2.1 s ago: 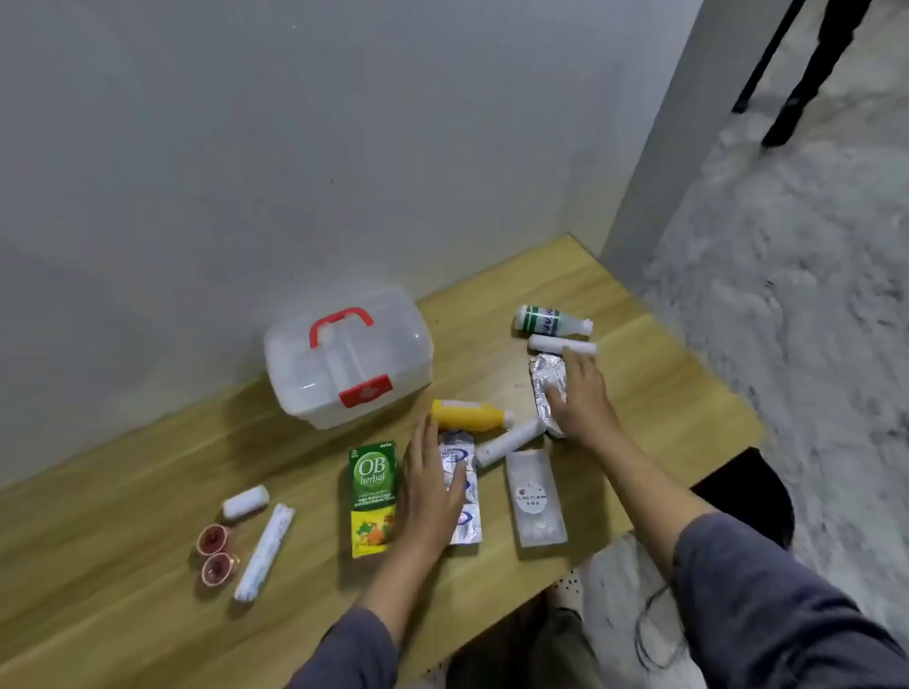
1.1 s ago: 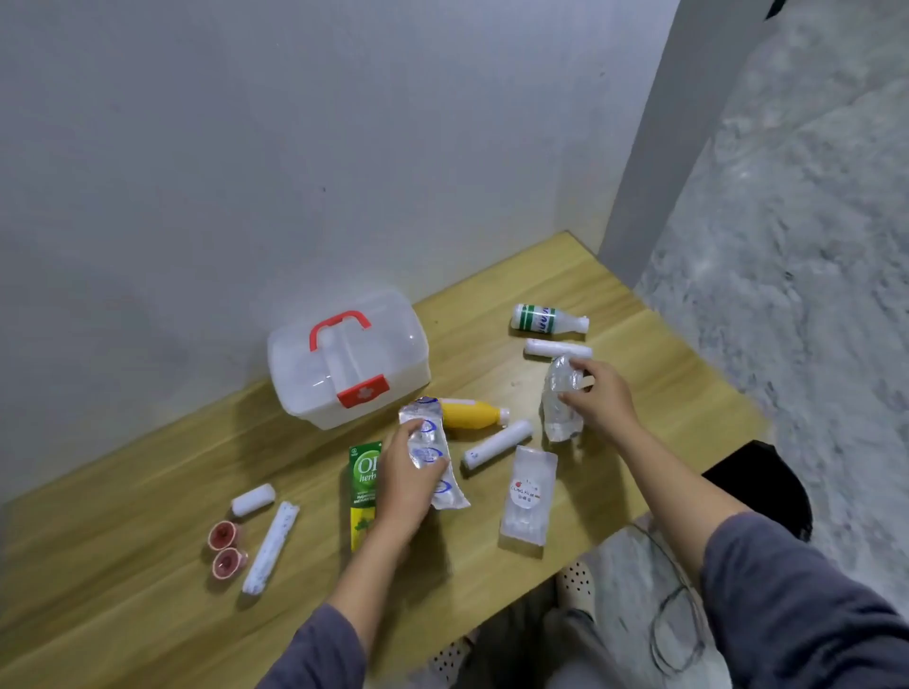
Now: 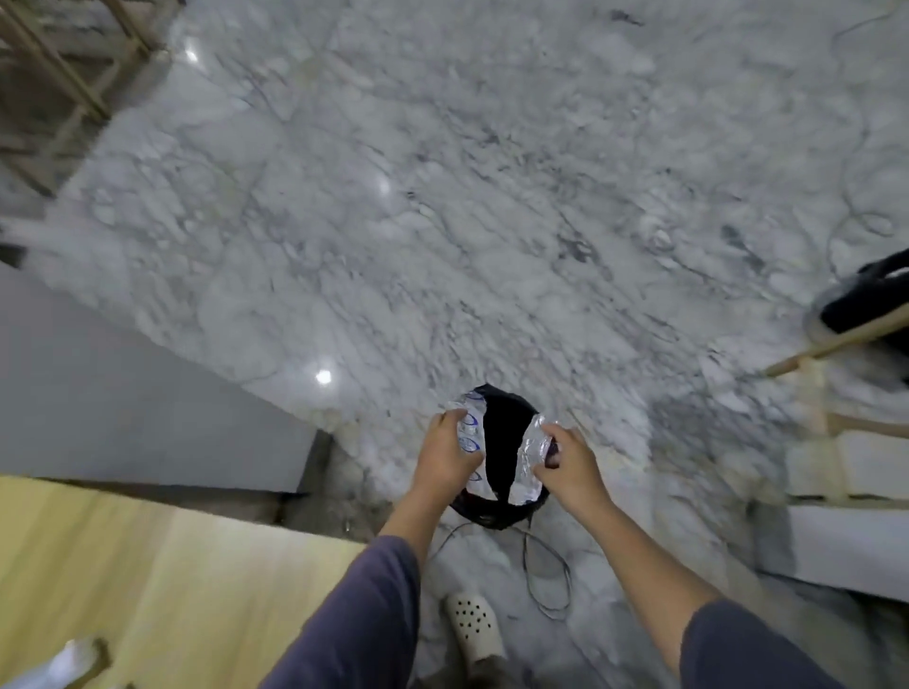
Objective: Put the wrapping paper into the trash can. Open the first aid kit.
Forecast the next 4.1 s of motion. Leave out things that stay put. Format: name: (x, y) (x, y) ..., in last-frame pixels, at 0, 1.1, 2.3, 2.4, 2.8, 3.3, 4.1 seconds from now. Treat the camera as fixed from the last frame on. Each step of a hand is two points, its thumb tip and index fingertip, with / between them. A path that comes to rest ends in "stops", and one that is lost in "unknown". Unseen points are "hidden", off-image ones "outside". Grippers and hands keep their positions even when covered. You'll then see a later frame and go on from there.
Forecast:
left hand: (479, 454)/(464, 414) outside outside outside unknown
right hand: (537, 467)/(538, 429) (58, 630)/(83, 508) outside outside outside unknown

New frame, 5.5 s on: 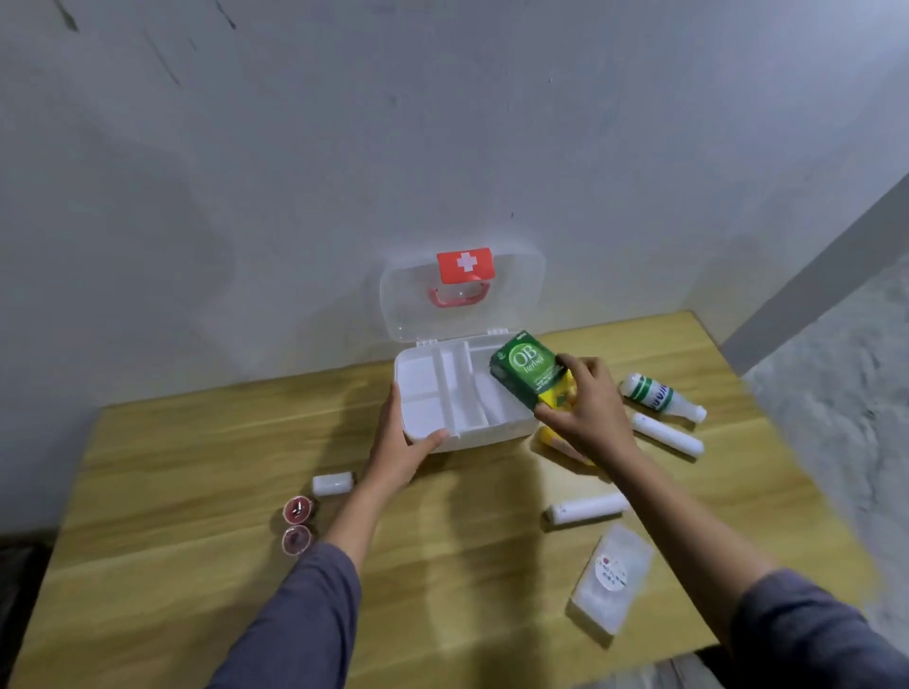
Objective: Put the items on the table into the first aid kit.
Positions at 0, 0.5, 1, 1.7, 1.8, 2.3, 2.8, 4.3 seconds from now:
green and yellow medicine box: (533, 372) (494, 385) stops
clear plastic case with round label: (612, 578) (612, 578) (612, 578) (612, 578) (612, 578) (664, 555) (522, 388) (486, 374)
right hand: (535, 406)/(554, 352) (498, 411)/(478, 353) (497, 389)/(476, 375) (609, 499)/(642, 482) (603, 530)/(655, 520) (629, 553)/(687, 550) (532, 406)/(521, 351) (559, 392)/(562, 375)

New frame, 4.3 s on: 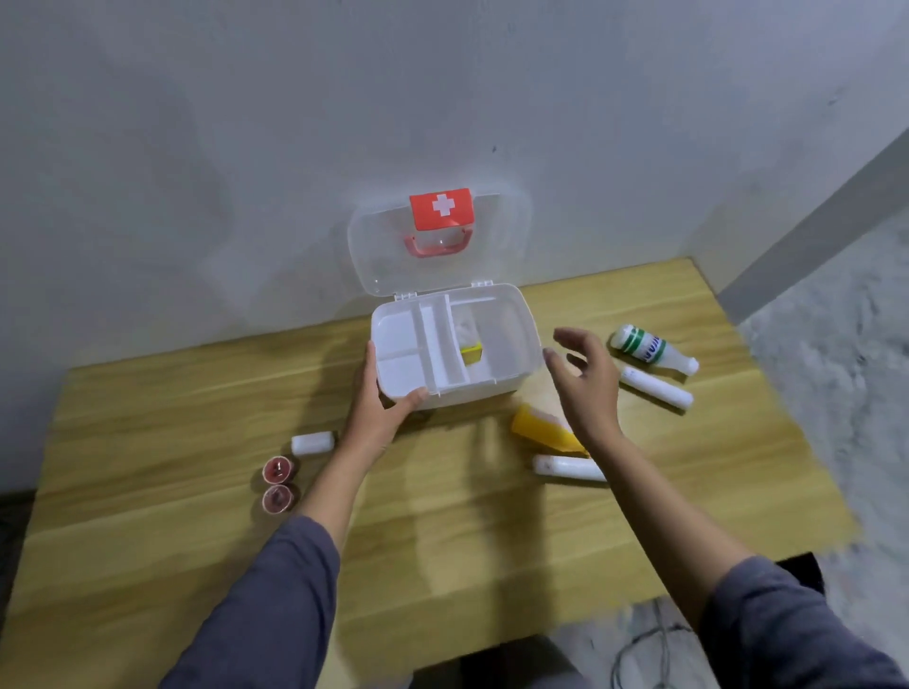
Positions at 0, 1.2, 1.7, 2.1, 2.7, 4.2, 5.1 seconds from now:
yellow bottle: (547, 429) (479, 362) (471, 356) (478, 364) stops
white bottle with green label: (652, 349) (652, 349) (652, 349) (652, 349) (612, 302) (509, 357) (510, 359)
white tube with small print: (570, 467) (570, 467) (570, 467) (570, 467) (570, 467) (570, 467) (612, 406)
right hand: (544, 347)/(548, 329) (485, 373)/(492, 353) (468, 358)/(466, 336) (577, 318)/(584, 303) (600, 312)/(609, 288) (505, 367)/(501, 345) (615, 413)/(645, 386)

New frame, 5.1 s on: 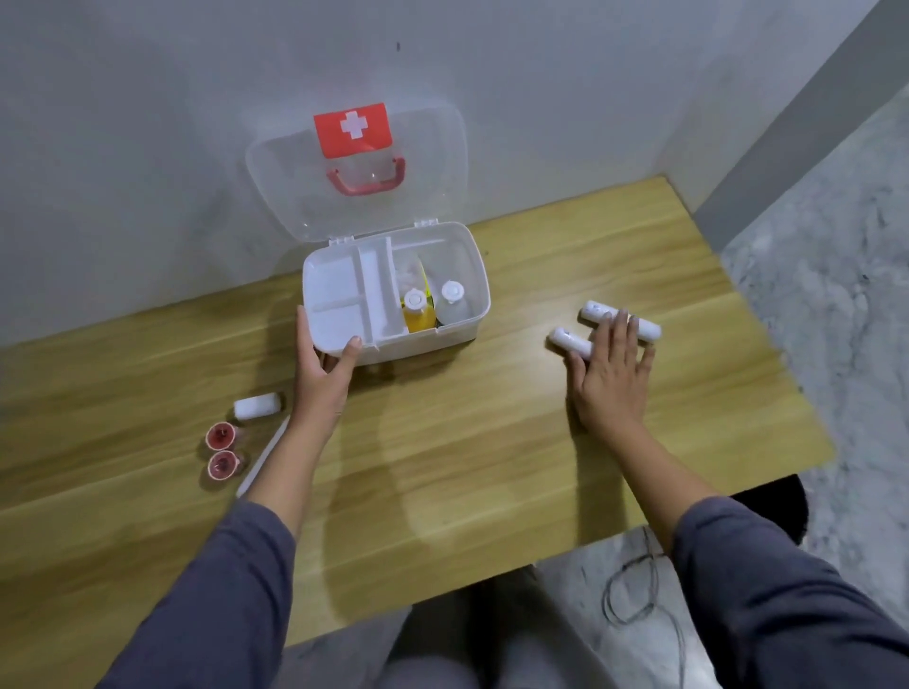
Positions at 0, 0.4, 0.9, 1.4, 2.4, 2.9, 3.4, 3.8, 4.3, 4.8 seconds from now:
white tube with small print: (574, 344) (560, 316) (465, 246) (464, 254) (462, 268) stops
white tube: (622, 321) (579, 302) (480, 229) (473, 238) (463, 250) stops
pair of small red tape rolls: (222, 450) (222, 450) (222, 450) (222, 450) (222, 450) (217, 432) (218, 334) (337, 257) stops
left hand: (358, 338)/(305, 306) (359, 340)/(304, 307) (361, 339)/(304, 305) (359, 338)/(304, 305) (268, 387)/(212, 374) (241, 428)/(212, 409) (247, 335)/(210, 317) (353, 266)/(334, 232) (356, 267)/(337, 236) (351, 269)/(340, 251)
right hand: (574, 351)/(608, 320) (570, 331)/(588, 303) (469, 246)/(481, 222) (452, 272)/(442, 240) (474, 256)/(472, 240) stops

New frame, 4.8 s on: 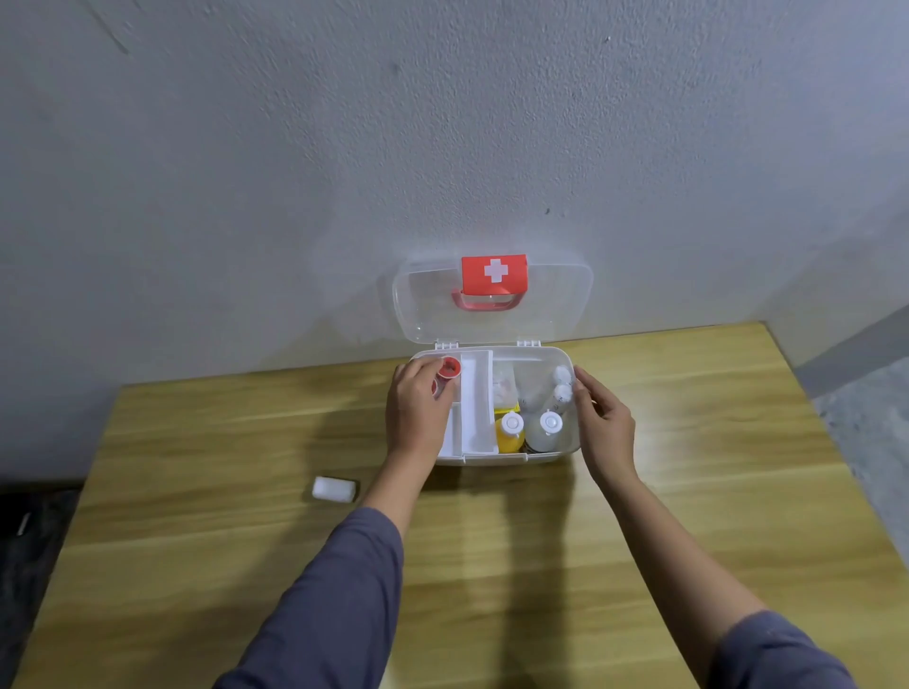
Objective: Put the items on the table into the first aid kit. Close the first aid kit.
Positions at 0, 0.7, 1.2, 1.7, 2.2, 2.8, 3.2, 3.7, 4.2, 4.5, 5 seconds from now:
short white gauze roll: (334, 489) (334, 489) (357, 455) (383, 418) hidden hidden hidden (435, 424) stops
long wrapped bandage roll: (332, 564) (332, 564) (349, 485) (390, 430) (452, 414) (481, 385) (482, 408) stops
left hand: (452, 378)/(445, 358) (379, 464)/(353, 432) (355, 492)/(336, 457) (403, 437)/(375, 400) (453, 423)/(438, 386) (486, 392)/(467, 365) (471, 393)/(455, 360) (465, 454)/(410, 400) (469, 448)/(420, 400) (462, 452)/(412, 400) (461, 448)/(412, 396)
right hand: (578, 384)/(572, 366) (574, 385)/(571, 366) (573, 387)/(574, 368) (575, 388)/(573, 369) (573, 387)/(570, 368) (576, 386)/(571, 365) (590, 367)/(587, 346) (482, 291)/(475, 262) (493, 399)/(489, 381) (498, 459)/(489, 444) (506, 448)/(513, 410)

